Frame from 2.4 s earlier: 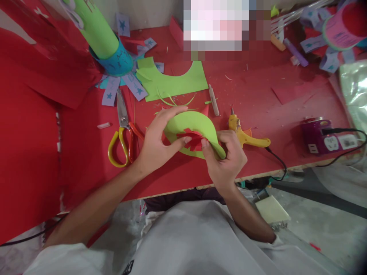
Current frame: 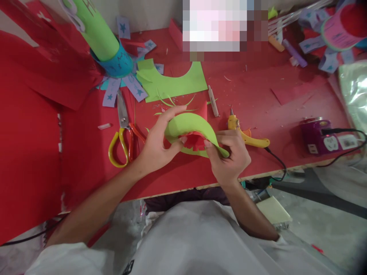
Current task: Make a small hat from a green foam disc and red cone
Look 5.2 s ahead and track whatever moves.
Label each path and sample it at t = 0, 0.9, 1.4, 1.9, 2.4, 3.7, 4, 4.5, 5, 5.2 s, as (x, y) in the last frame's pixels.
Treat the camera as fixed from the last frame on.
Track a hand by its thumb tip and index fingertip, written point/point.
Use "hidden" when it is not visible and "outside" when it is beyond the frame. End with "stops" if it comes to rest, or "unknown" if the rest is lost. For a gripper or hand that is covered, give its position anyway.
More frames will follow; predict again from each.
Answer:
green foam disc: (194, 131) (192, 132) (191, 135) (193, 144) (193, 144) (191, 142) (190, 144) (181, 150) (181, 138) (180, 136)
red cone: (200, 126) (202, 120) (205, 122) (209, 120) (206, 120) (197, 120) (196, 122) (184, 115) (186, 125) (183, 125)
left hand: (193, 143)/(187, 109) (192, 141)/(188, 111) (190, 141)/(188, 112) (183, 142)/(193, 123) (189, 145)/(191, 124) (192, 147)/(189, 124) (185, 147)/(189, 122) (186, 134)/(182, 105) (186, 133)/(186, 121) (183, 134)/(180, 120)
right hand: (206, 140)/(209, 143) (204, 142)/(207, 145) (206, 144)/(206, 147) (207, 149)/(207, 153) (208, 149)/(209, 153) (205, 151)/(206, 153) (207, 146)/(208, 150) (198, 153)/(189, 159) (183, 133)/(181, 121) (176, 128)/(180, 128)

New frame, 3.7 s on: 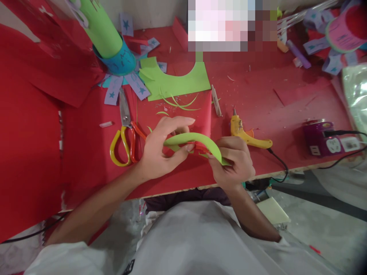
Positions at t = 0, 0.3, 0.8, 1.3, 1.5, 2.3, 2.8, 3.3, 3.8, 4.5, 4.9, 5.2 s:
green foam disc: (195, 141) (194, 143) (185, 150) (184, 137) (183, 135) (183, 132) (183, 132) (183, 131) (184, 131) (184, 132) (183, 134) (186, 131)
red cone: (202, 119) (201, 121) (188, 114) (189, 124) (186, 124) (188, 122) (187, 123) (188, 122) (188, 122) (187, 121) (191, 116) (188, 119)
left hand: (196, 146)/(195, 123) (190, 146)/(194, 121) (190, 133)/(185, 104) (189, 132)/(189, 120) (186, 134)/(183, 119) (186, 160)/(182, 141) (194, 162)/(187, 140) (183, 158)/(179, 140) (178, 149)/(175, 133) (174, 132)/(177, 127) (167, 116)/(174, 114) (169, 127)/(174, 127)
right hand: (209, 151)/(210, 153) (211, 145)/(213, 149) (201, 153)/(193, 159) (187, 132)/(185, 120) (180, 127)/(183, 127) (184, 124)/(184, 122) (184, 125)/(184, 123) (184, 124)/(185, 123) (184, 125)/(184, 123) (182, 127)/(183, 122) (190, 118)/(180, 102) (191, 121)/(174, 107)

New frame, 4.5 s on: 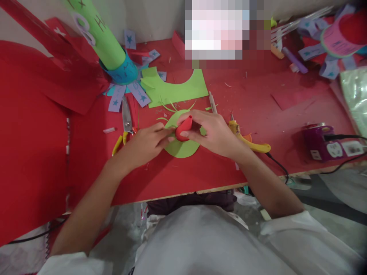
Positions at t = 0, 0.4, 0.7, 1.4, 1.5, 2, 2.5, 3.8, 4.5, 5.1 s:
red cone: (184, 128) (187, 124) (184, 126) (186, 129) (187, 128) (190, 125) (186, 124) hidden (180, 130) (177, 130)
yellow hot glue gun: (240, 137) (240, 137) (240, 137) (240, 137) (240, 137) (240, 137) (240, 137) (240, 137) (235, 141) (223, 156)
left hand: (173, 138)/(176, 133) (166, 123)/(173, 120) (168, 133)/(173, 133) (169, 134)/(174, 132) (169, 134)/(174, 131) (159, 123)/(158, 130) (173, 135)/(168, 127) unknown
right hand: (179, 133)/(180, 129) (186, 126)/(177, 110) (187, 128)/(171, 115) (182, 134)/(178, 123) (186, 133)/(177, 114) (196, 127)/(180, 110) (180, 129)/(179, 116) (191, 130)/(183, 120) (249, 152)/(239, 132) (222, 163)/(218, 153)

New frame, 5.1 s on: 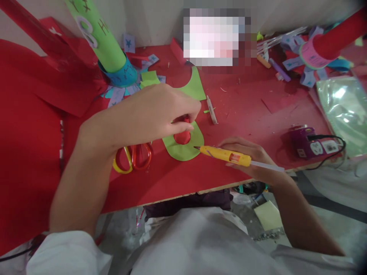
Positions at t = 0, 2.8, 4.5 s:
yellow hot glue gun: (225, 155) (209, 133) (218, 142)
right hand: (223, 162)/(218, 153) (207, 138)/(224, 140) (213, 152)/(223, 150)

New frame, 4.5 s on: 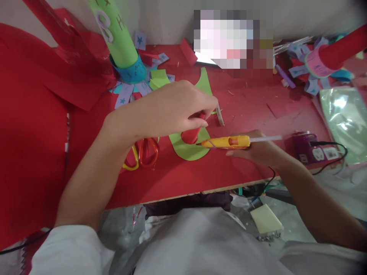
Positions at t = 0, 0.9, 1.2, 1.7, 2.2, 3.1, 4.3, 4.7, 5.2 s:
yellow hot glue gun: (227, 142) (207, 149) (208, 150) (217, 147) stops
right hand: (220, 152)/(229, 151) (206, 155)/(210, 153) (207, 156)/(209, 152) (212, 153)/(213, 151) stops

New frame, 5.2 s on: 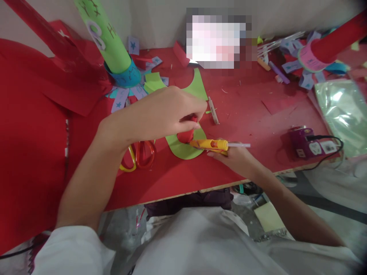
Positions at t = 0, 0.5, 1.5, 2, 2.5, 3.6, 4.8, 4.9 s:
green foam disc: (186, 142) (186, 141) (188, 125) (183, 141) (185, 147) stops
red cone: (186, 130) (187, 128) (181, 120) (178, 121) (181, 123) stops
yellow hot glue gun: (211, 145) (231, 145) (234, 138) (236, 142) hidden (234, 163) (242, 165) (238, 165)
left hand: (194, 122)/(190, 127) (191, 117)/(187, 122) (175, 95)/(171, 99) (175, 89)/(172, 95) (176, 87)/(173, 94) (178, 89)/(175, 96) stops
right hand: (207, 151)/(207, 148) (223, 148)/(223, 148) (232, 145)/(234, 137) (232, 146)/(234, 142) unknown

